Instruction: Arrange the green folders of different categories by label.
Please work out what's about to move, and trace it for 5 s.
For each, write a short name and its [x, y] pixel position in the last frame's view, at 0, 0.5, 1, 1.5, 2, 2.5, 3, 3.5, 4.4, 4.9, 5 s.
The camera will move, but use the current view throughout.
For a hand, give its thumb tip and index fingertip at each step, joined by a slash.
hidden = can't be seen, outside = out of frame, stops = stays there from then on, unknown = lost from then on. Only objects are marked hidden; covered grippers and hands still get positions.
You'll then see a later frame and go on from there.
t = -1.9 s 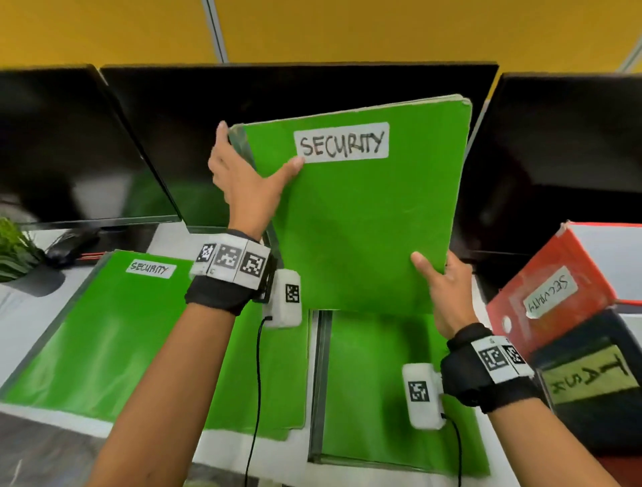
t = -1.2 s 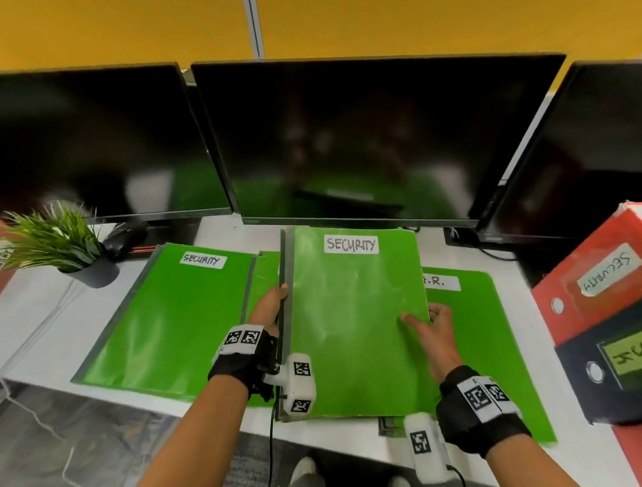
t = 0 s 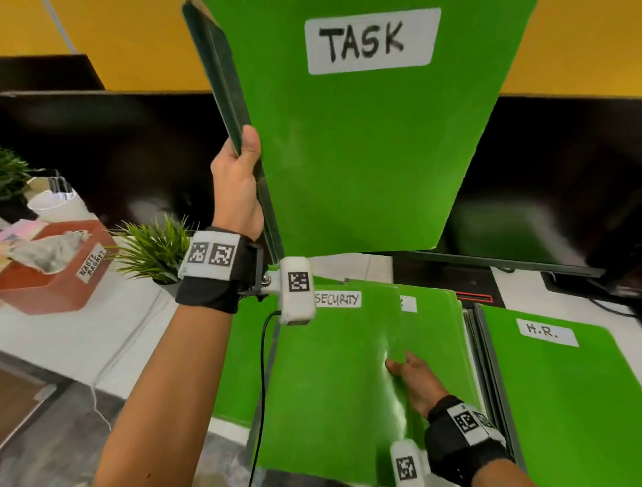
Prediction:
green SECURITY folder: [333, 382] [284, 357] [338, 344] stops
green TASK folder: [361, 120] [328, 179] [415, 265] [461, 296] [464, 331] [429, 371] [440, 385] [440, 385] [440, 385] hidden hidden
green TASK folder: hidden hidden hidden hidden [413, 160] [434, 109] [458, 206] [489, 278] [480, 313] [434, 346] [422, 354]
left hand: [249, 129]/[261, 135] [238, 167]/[252, 167] [326, 227]/[344, 232] [352, 240]/[370, 246] [322, 160]/[339, 158] [321, 80]/[342, 74] [366, 163]/[381, 169] [386, 225]/[397, 231] [383, 258]/[396, 278] [360, 131]/[364, 132] [362, 116]/[369, 113]
right hand: [382, 362]/[397, 349] [355, 341]/[348, 331] [464, 287]/[486, 268] [486, 317]/[495, 305] [500, 351]/[518, 342] [486, 378]/[508, 367] [516, 329]/[507, 322] [519, 311]/[539, 306] [499, 323]/[518, 309] [480, 333]/[506, 328] [474, 342]/[491, 336]

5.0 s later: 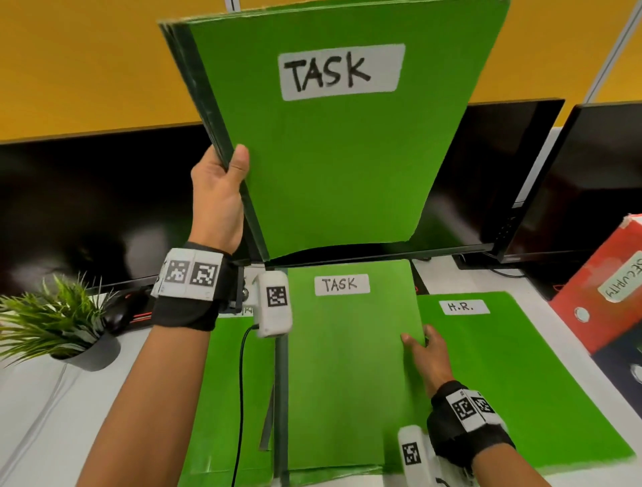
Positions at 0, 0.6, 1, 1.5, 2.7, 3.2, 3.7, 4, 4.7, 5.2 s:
green TASK folder: [349, 362] [334, 415] [334, 415] [334, 415] hidden hidden hidden hidden hidden hidden
stack of green TASK folders: [336, 131] [354, 251] [354, 294] [358, 296] [347, 369] stops
stack of green SECURITY folders: hidden hidden hidden hidden [322, 207] [275, 354] [213, 393] [220, 394] [185, 387] [185, 387]
stack of green H.R. folders: [517, 382] [517, 382] [517, 382] [517, 382] [517, 382] [517, 382] [517, 382] [517, 382] [476, 382] [475, 390]
left hand: [244, 145]/[250, 141] [270, 227]/[290, 226] [274, 255]/[291, 259] [280, 265]/[291, 270] [234, 193]/[247, 188] [212, 307]/[217, 313] [150, 359]/[147, 355] [192, 338]/[170, 334] [429, 343]/[414, 350] [461, 342]/[411, 354]
right hand: [405, 334]/[419, 323] [446, 270]/[426, 264] [398, 298]/[430, 271] [422, 291]/[432, 279] [410, 324]/[411, 314] [330, 336]/[331, 316] [250, 365]/[270, 341] [277, 350]/[284, 327] [518, 349]/[516, 351] [544, 357]/[565, 366]

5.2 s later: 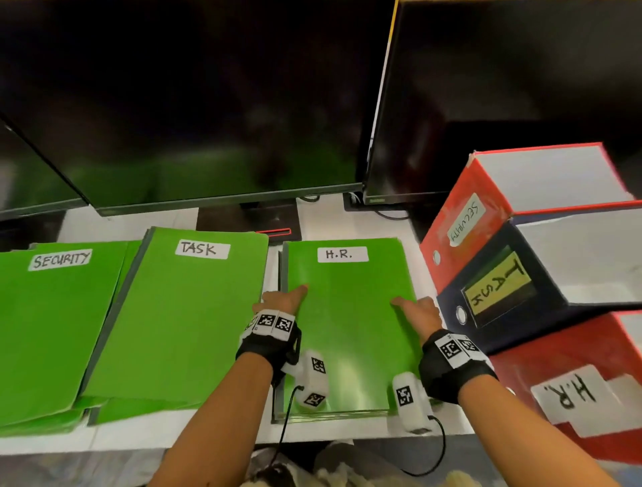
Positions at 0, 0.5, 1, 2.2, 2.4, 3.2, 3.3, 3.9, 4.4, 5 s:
stack of green TASK folders: [183, 316] [183, 316] [183, 316] [183, 316] [183, 316] [194, 316] [190, 316] [209, 309] [214, 307] [102, 261]
stack of green H.R. folders: [346, 326] [357, 269] [378, 262] [357, 330] [362, 340] [402, 337] stops
left hand: [307, 286]/[265, 297] [299, 214]/[267, 231] [296, 158]/[305, 187] [323, 306]/[294, 310] [328, 314]/[307, 329] [171, 286]/[132, 279] [158, 295]/[114, 295] [148, 285]/[107, 295] [176, 270]/[160, 276] [3, 160]/[50, 178]
right hand: [389, 299]/[415, 305] [437, 258]/[436, 268] [524, 205]/[512, 231] [403, 312]/[435, 287] [394, 333]/[431, 303] [248, 294]/[264, 287] [242, 297]/[260, 293] [245, 279]/[268, 278] [259, 286]/[287, 273] [220, 168]/[223, 174]

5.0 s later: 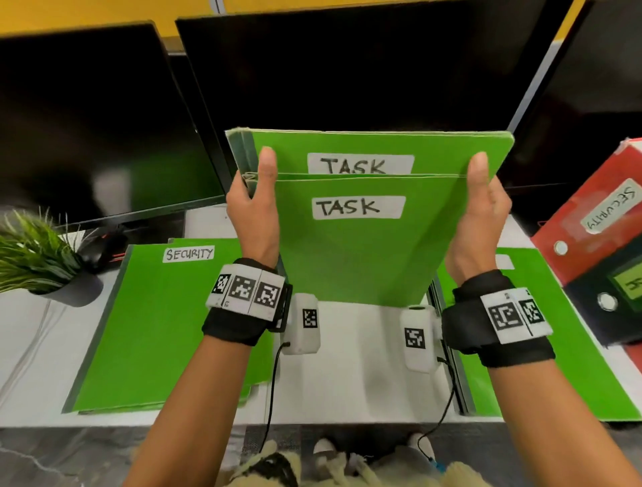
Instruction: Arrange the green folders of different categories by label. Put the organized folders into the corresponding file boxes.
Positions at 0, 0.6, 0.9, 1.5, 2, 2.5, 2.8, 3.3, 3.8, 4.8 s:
stack of green TASK folders: [363, 231] [353, 235] [352, 234] [357, 217] [357, 220] [354, 314] [355, 328] [376, 330] stops
stack of green SECURITY folders: [160, 326] [160, 326] [160, 326] [160, 326] [160, 326] [160, 326] [160, 326] [175, 328] [228, 329] [198, 239]
left hand: [266, 147]/[281, 165] [247, 147]/[270, 149] [275, 183]/[283, 197] [266, 139]/[289, 152] [299, 223]/[268, 211] [313, 285]/[286, 281] [317, 300]/[287, 295] [224, 268]/[188, 265] [172, 290]/[127, 310] [18, 166]/[44, 178]
right hand: [473, 146]/[448, 155] [469, 165]/[453, 172] [436, 198]/[436, 197] [468, 152]/[464, 175] [404, 227]/[427, 223] [397, 302]/[430, 278] [388, 319]/[418, 290] [272, 277]/[288, 267] [251, 295]/[274, 288] [227, 149]/[234, 173]

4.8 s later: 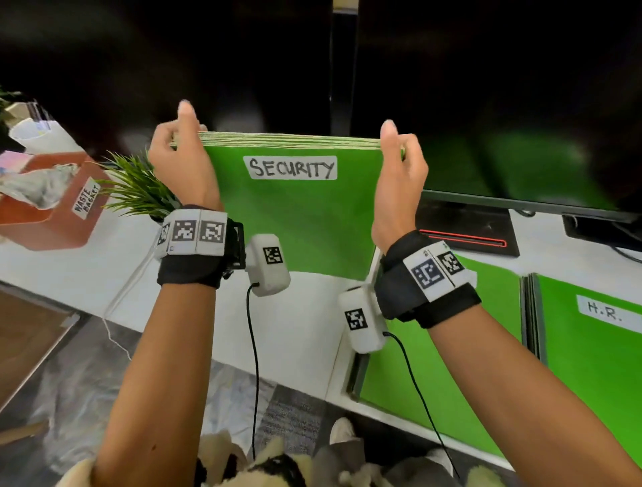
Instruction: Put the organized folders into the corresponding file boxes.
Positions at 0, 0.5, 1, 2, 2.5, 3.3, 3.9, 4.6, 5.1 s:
stack of green SECURITY folders: [296, 206] [293, 205] [404, 127] hidden outside outside outside outside outside
left hand: [186, 109]/[204, 125] [256, 193]/[204, 186] [322, 126]/[271, 93] outside outside outside outside outside outside
right hand: [380, 129]/[383, 157] [350, 219]/[381, 199] [465, 176]/[493, 147] unknown

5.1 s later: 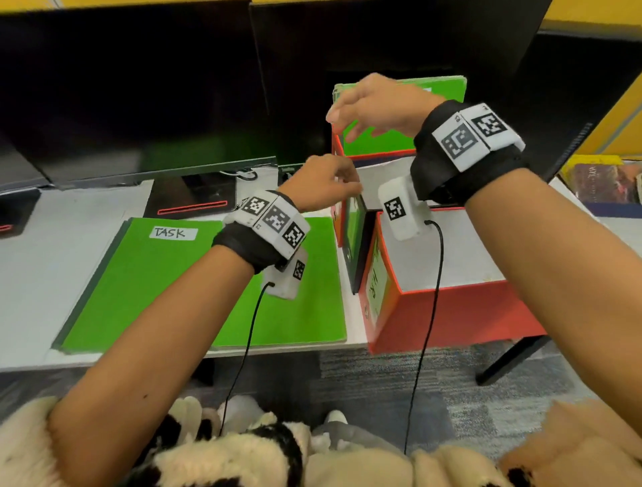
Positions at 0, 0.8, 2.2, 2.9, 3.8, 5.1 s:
stack of green H.R. folders: [291, 296] [278, 281] [273, 222] [289, 6] [477, 189] [461, 224]
dark blue TASK file box: [386, 206] [432, 193] stops
left hand: [362, 182]/[358, 182] [244, 275]/[223, 276] [217, 213]/[193, 197] outside [426, 185]/[397, 161] [401, 195]/[408, 156]
right hand: [329, 115]/[321, 121] [285, 259]/[296, 259] [305, 227]/[345, 213] outside [569, 195]/[594, 183] [510, 192]/[547, 154]

